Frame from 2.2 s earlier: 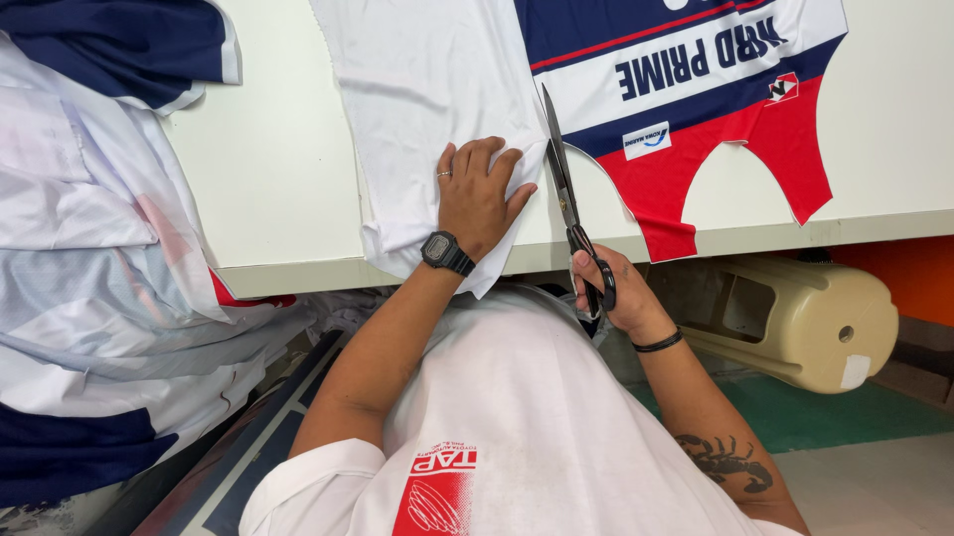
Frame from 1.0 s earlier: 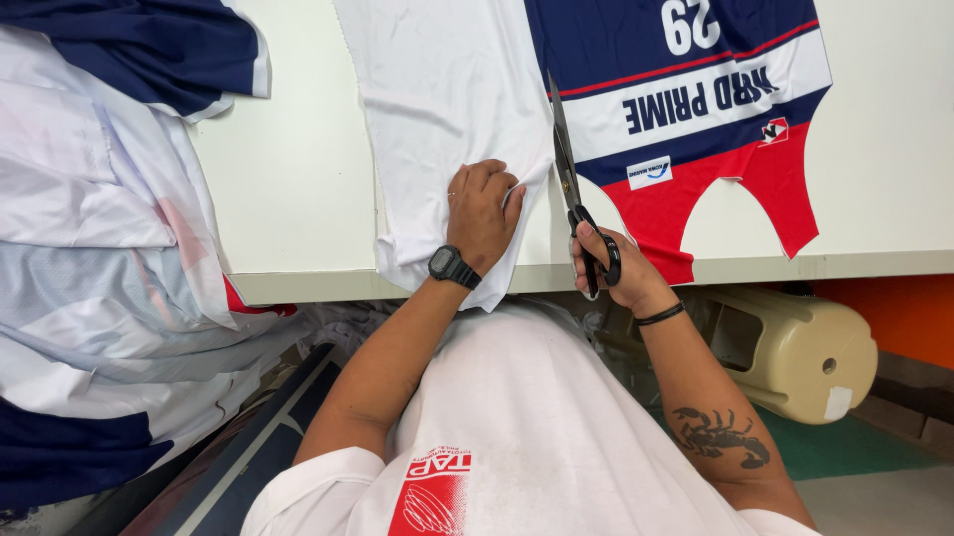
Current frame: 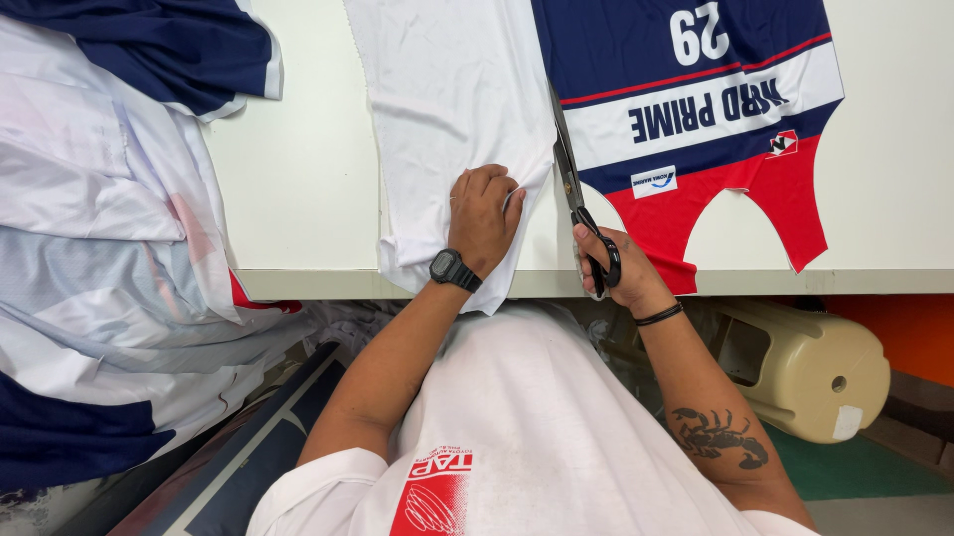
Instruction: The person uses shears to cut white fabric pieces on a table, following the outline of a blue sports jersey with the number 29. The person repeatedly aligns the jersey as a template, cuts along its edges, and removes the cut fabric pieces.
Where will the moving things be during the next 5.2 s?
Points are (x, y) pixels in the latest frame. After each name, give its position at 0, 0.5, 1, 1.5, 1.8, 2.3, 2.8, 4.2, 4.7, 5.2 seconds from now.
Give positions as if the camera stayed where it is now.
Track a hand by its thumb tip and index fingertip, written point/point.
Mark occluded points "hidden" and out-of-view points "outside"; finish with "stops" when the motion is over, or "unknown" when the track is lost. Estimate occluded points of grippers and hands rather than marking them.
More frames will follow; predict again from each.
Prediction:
black-handled tailor's shears: (572, 191) (566, 191) (591, 151) (588, 149) (598, 146) (599, 77) (601, 68) (595, 40) outside outside
wide white fabric piece: (459, 131) (449, 122) (469, 107) (469, 113) (474, 101) (469, 69) (470, 65) (469, 65) (461, 40) (462, 35)
left hand: (520, 192)/(514, 185) (495, 177)/(485, 172) (505, 171)/(495, 169) (503, 179)/(494, 177) (501, 163)/(492, 163) (485, 141)/(481, 144) (487, 139)/(482, 144) (434, 139)/(445, 144) (412, 137)/(425, 136) (416, 136)/(431, 135)
right hand: (578, 221)/(584, 254) (577, 220)/(575, 253) (603, 175)/(597, 218) (587, 180)/(595, 219) (593, 179)/(604, 215) (604, 98)/(601, 154) (600, 94)/(607, 145) (587, 54)/(598, 106) outside/(592, 67) outside/(587, 36)

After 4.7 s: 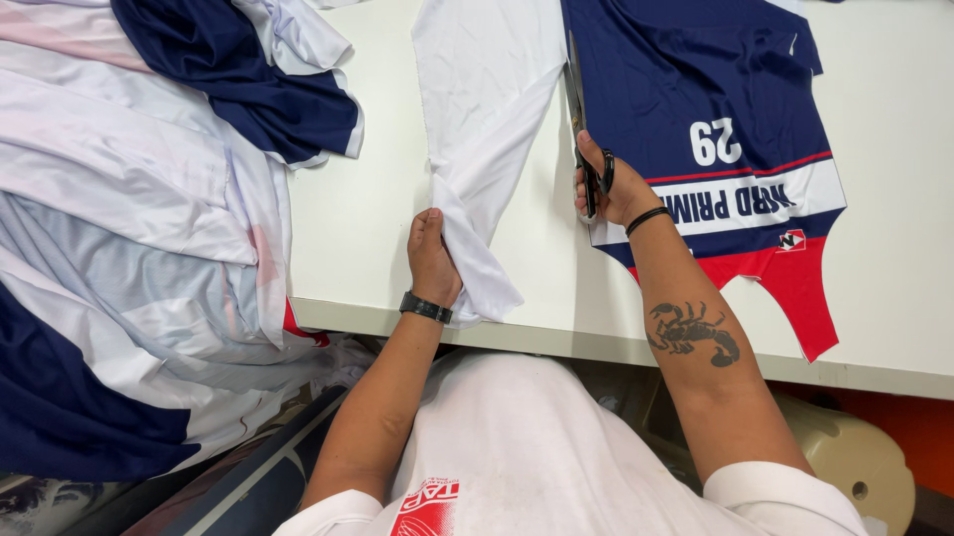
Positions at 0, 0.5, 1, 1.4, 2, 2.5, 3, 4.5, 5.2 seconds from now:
black-handled tailor's shears: (578, 119) (576, 100) (572, 112) (579, 85) (578, 75) (577, 71) (574, 57) (716, 219) (654, 213)
navy and red number 29 jersey panel: (704, 127) (704, 127) (704, 127) (704, 127) (704, 127) (704, 127) (704, 127) (713, 131) (740, 137)
wide white fabric piece: (480, 141) (482, 130) (474, 139) (472, 127) (475, 116) (472, 111) (467, 106) (498, 82) (500, 144)
left hand: (432, 210)/(443, 209) (436, 209)/(448, 208) (434, 209)/(446, 209) (424, 215)/(439, 212) (419, 222)/(434, 221) (417, 214)/(434, 213) (413, 210)/(429, 203) (470, 194)/(454, 146) (491, 167)/(436, 129)
right hand: (581, 124)/(581, 172) (572, 105)/(578, 149) (558, 122)/(574, 156) (580, 84)/(582, 136) (569, 75)/(579, 122) (566, 76)/(582, 116) (569, 56)/(578, 106) (700, 269)/(754, 237) (704, 244)/(702, 256)

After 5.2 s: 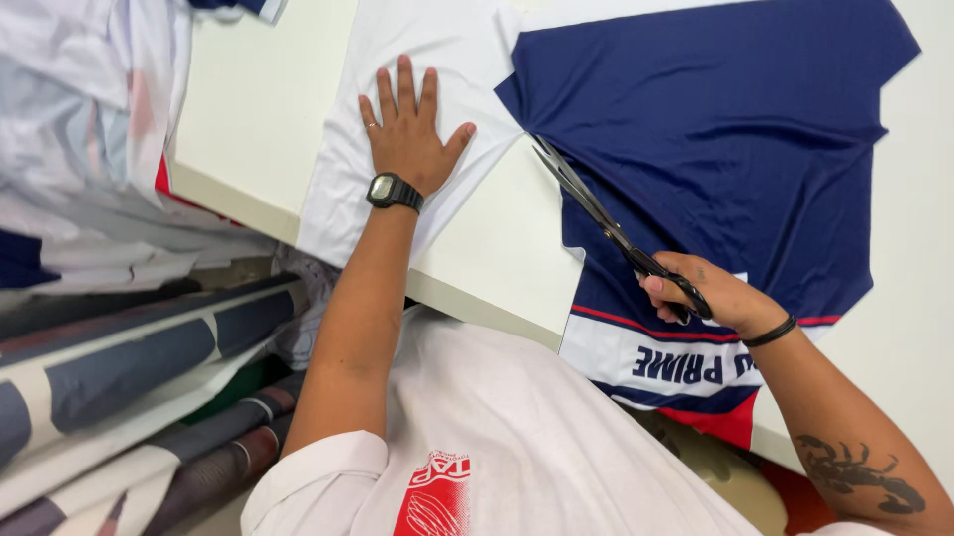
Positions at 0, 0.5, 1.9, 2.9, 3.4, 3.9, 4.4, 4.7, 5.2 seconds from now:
black-handled tailor's shears: (613, 232) (580, 186) (572, 181) (560, 148) (563, 162) (720, 236) (464, 298) (465, 278) (470, 235)
navy and red number 29 jersey panel: (715, 201) (715, 201) (715, 201) (715, 201) (715, 201) (743, 206) (695, 257) stops
wide white fabric piece: (410, 119) (377, 121) (377, 121) (377, 121) (377, 121) (392, 146) (398, 166) (412, 181) (412, 181)
left hand: (471, 129)/(427, 70) (456, 132)/(404, 77) (472, 131)/(421, 73) (475, 115)/(420, 55) (466, 107)/(435, 59) (452, 119)/(444, 117) (456, 155)/(482, 116) (457, 176)/(473, 133) (459, 180)/(480, 138)
right hand: (642, 281)/(645, 291) (607, 223)/(624, 243) (587, 217)/(620, 240) (579, 177)/(608, 205) (586, 199)/(609, 226) (675, 290)/(735, 278) (440, 349)/(435, 354) (432, 318)/(428, 338) (444, 271)/(433, 293)

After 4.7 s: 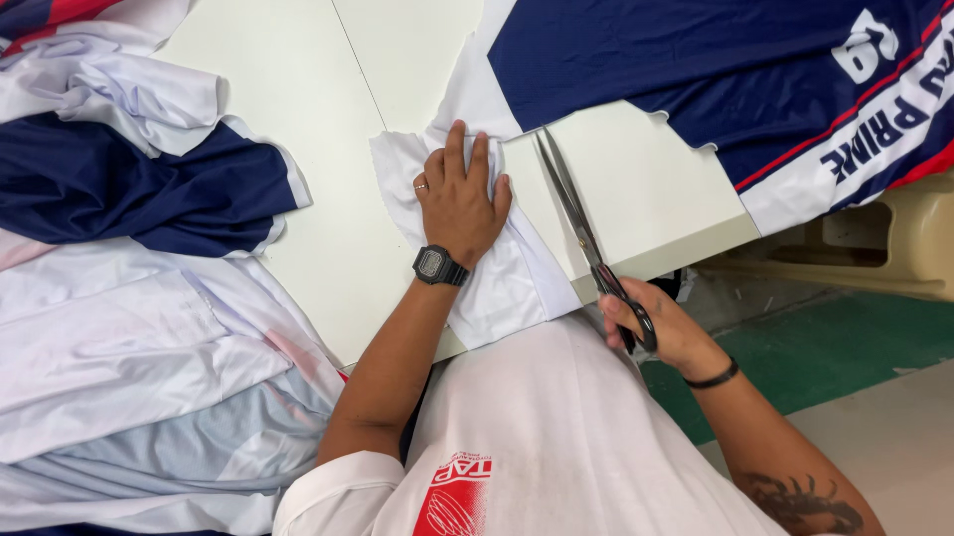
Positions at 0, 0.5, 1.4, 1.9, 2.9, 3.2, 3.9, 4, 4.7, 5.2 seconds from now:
black-handled tailor's shears: (589, 246) (563, 214) (563, 207) (561, 213) (540, 166) (535, 169) (525, 141) (521, 129) (505, 109) (661, 60)
navy and red number 29 jersey panel: (775, 60) (775, 60) (775, 60) (775, 60) (775, 60) (775, 60) (775, 60) (775, 60) (775, 60) outside
wide white fabric piece: (477, 231) (477, 231) (477, 231) (477, 231) (477, 231) (477, 231) (477, 231) (477, 231) (457, 222) (442, 294)
left hand: (501, 182)/(481, 139) (507, 183)/(492, 137) (510, 184)/(494, 138) (508, 185)/(492, 138) (507, 184)/(491, 138) (503, 183)/(487, 137) (499, 178)/(481, 134) (496, 177)/(479, 133) (477, 162)/(473, 161) (482, 263)/(464, 275)
right hand: (603, 299)/(606, 314) (578, 258)/(578, 281) (572, 255)/(584, 278) (561, 259)/(585, 283) (549, 206)/(563, 238) (538, 210)/(558, 240) (543, 176)/(551, 211) (537, 163)/(546, 200) (513, 139)/(536, 165) (660, 144)/(683, 107)

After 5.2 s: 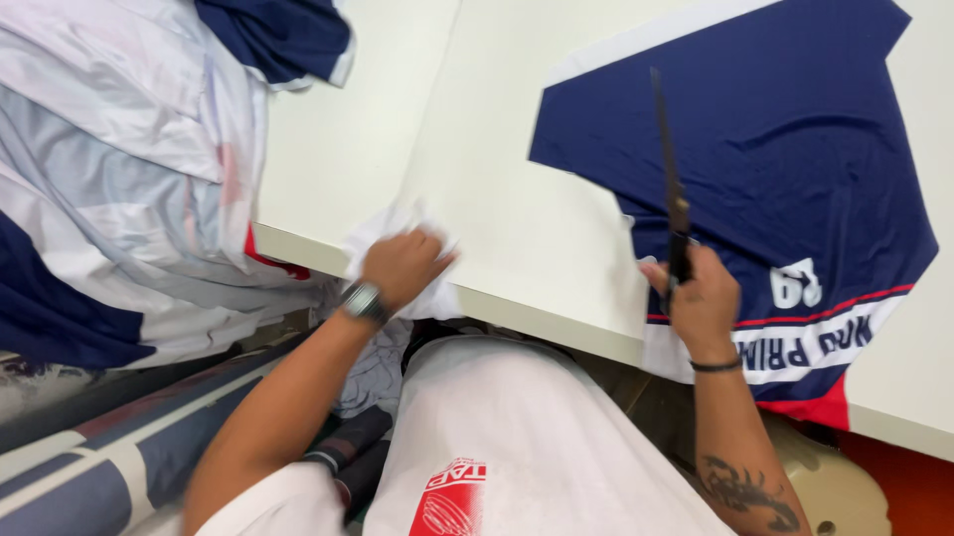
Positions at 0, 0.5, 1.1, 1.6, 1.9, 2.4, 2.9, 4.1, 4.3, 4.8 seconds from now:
black-handled tailor's shears: (678, 208) (753, 309) (856, 286) (939, 19) (757, 99) (657, 372) (627, 360) (616, 329) stops
navy and red number 29 jersey panel: (760, 194) (852, 203) (784, 218) (845, 32) (844, 19) (686, 142) stops
left hand: (452, 258)/(431, 257) (536, 179)/(535, 145) (562, 222)/(559, 170) (631, 38)/outside (565, 91)/(530, 28) (555, 290)/(561, 248) (566, 280)/(568, 258) (563, 250)/(568, 249) stops
right hand: (640, 267)/(673, 255) (725, 347)/(781, 342) (796, 328)/(861, 323) (876, 41)/outside (738, 150)/(803, 106) (675, 436)/(663, 431) (641, 415)/(641, 422) (626, 373)/(626, 387) (622, 377)/(629, 392) (638, 373)/(629, 390)

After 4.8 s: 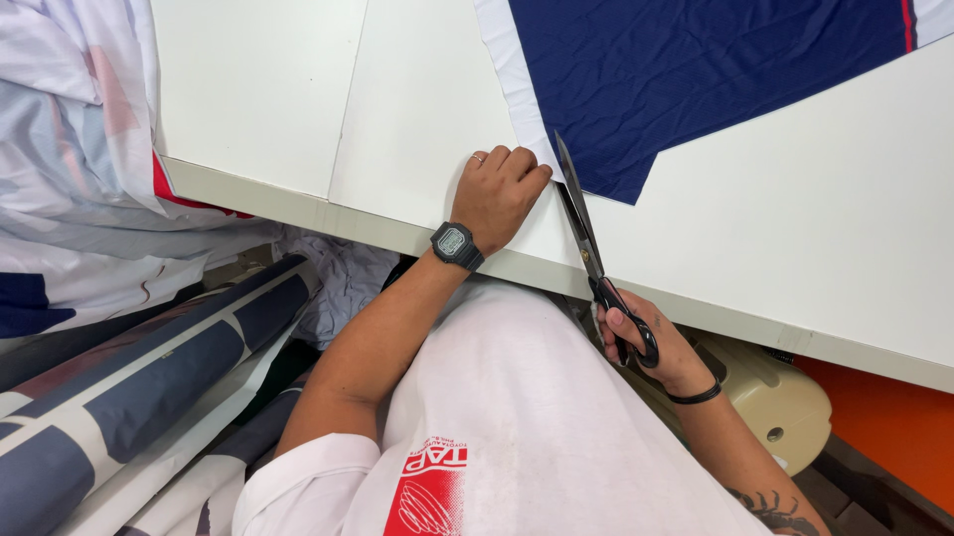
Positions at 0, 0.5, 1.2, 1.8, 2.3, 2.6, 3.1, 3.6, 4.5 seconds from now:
black-handled tailor's shears: (590, 256) (588, 260) (586, 226) (585, 216) (586, 216) (586, 208) (579, 184) (584, 190) (577, 149)
left hand: (537, 175)/(542, 174) (536, 176)/(542, 172) (544, 168)/(539, 166) (546, 169)/(540, 169) (544, 159)/(538, 156) (510, 114)/(495, 81) (533, 137)/(525, 125) (542, 146)/(532, 136) (548, 154)/(537, 143)
right hand: (612, 309)/(601, 323) (594, 307)/(602, 327) (595, 272)/(597, 299) (594, 259)/(601, 286) (588, 260)/(604, 285) (602, 249)/(596, 277) (588, 225)/(590, 257) (585, 234)/(599, 267) (579, 190)/(590, 228)

